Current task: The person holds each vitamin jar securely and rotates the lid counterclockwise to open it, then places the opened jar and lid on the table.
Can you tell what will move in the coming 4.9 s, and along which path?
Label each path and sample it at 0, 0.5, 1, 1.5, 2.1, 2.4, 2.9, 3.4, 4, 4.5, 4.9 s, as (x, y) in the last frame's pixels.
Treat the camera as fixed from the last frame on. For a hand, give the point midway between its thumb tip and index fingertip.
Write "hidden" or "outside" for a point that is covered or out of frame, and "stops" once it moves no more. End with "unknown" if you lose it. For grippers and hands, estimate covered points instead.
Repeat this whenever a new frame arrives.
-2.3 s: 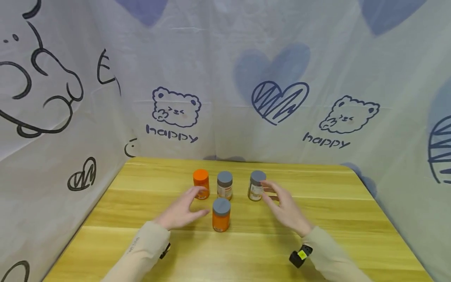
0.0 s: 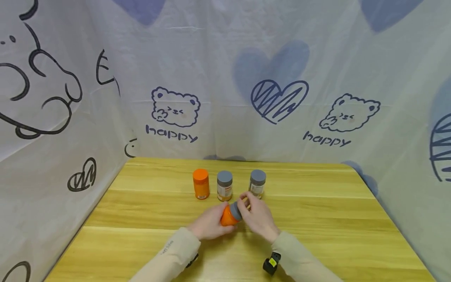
right hand: (236, 197) (234, 202) (234, 203) (234, 205) stops

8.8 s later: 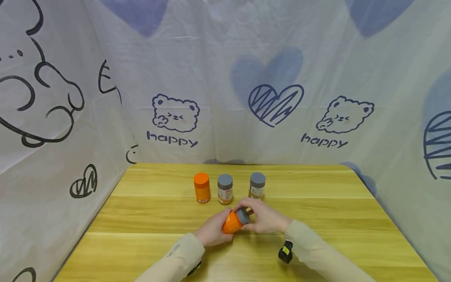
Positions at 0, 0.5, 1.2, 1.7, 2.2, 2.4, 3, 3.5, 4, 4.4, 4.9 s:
right hand: (236, 215) (231, 212) (233, 207) (232, 209) (232, 209) (232, 210) (233, 213) (233, 213) (232, 205) (238, 200) (235, 207)

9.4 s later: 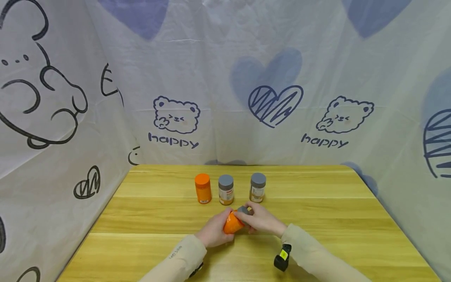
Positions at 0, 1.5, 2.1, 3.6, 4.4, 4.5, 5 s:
orange vitamin jar: (233, 223) (233, 221) (233, 220) (211, 208) (190, 200) (189, 200) (179, 203)
gray lid with orange and white inside: (244, 214) (246, 210) (248, 211) (229, 205) (217, 205) (215, 205) (208, 208)
left hand: (234, 221) (233, 221) (233, 220) (214, 208) (196, 199) (194, 198) (184, 196)
right hand: (236, 209) (239, 208) (241, 208) (225, 200) (211, 201) (210, 202) (205, 205)

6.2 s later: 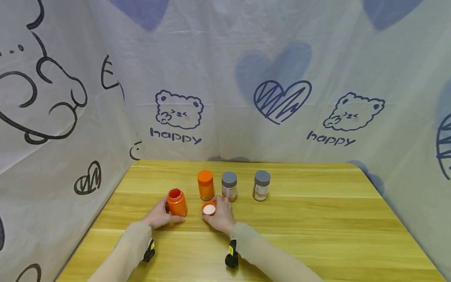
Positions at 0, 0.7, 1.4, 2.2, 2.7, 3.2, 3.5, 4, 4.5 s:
left hand: (183, 206) (180, 208) (180, 208) (180, 207) (172, 188) (184, 167) (200, 164) (204, 172) (205, 179)
right hand: (206, 205) (207, 207) (210, 207) (210, 205) (222, 194) (236, 185) (243, 186) (246, 189) (245, 192)

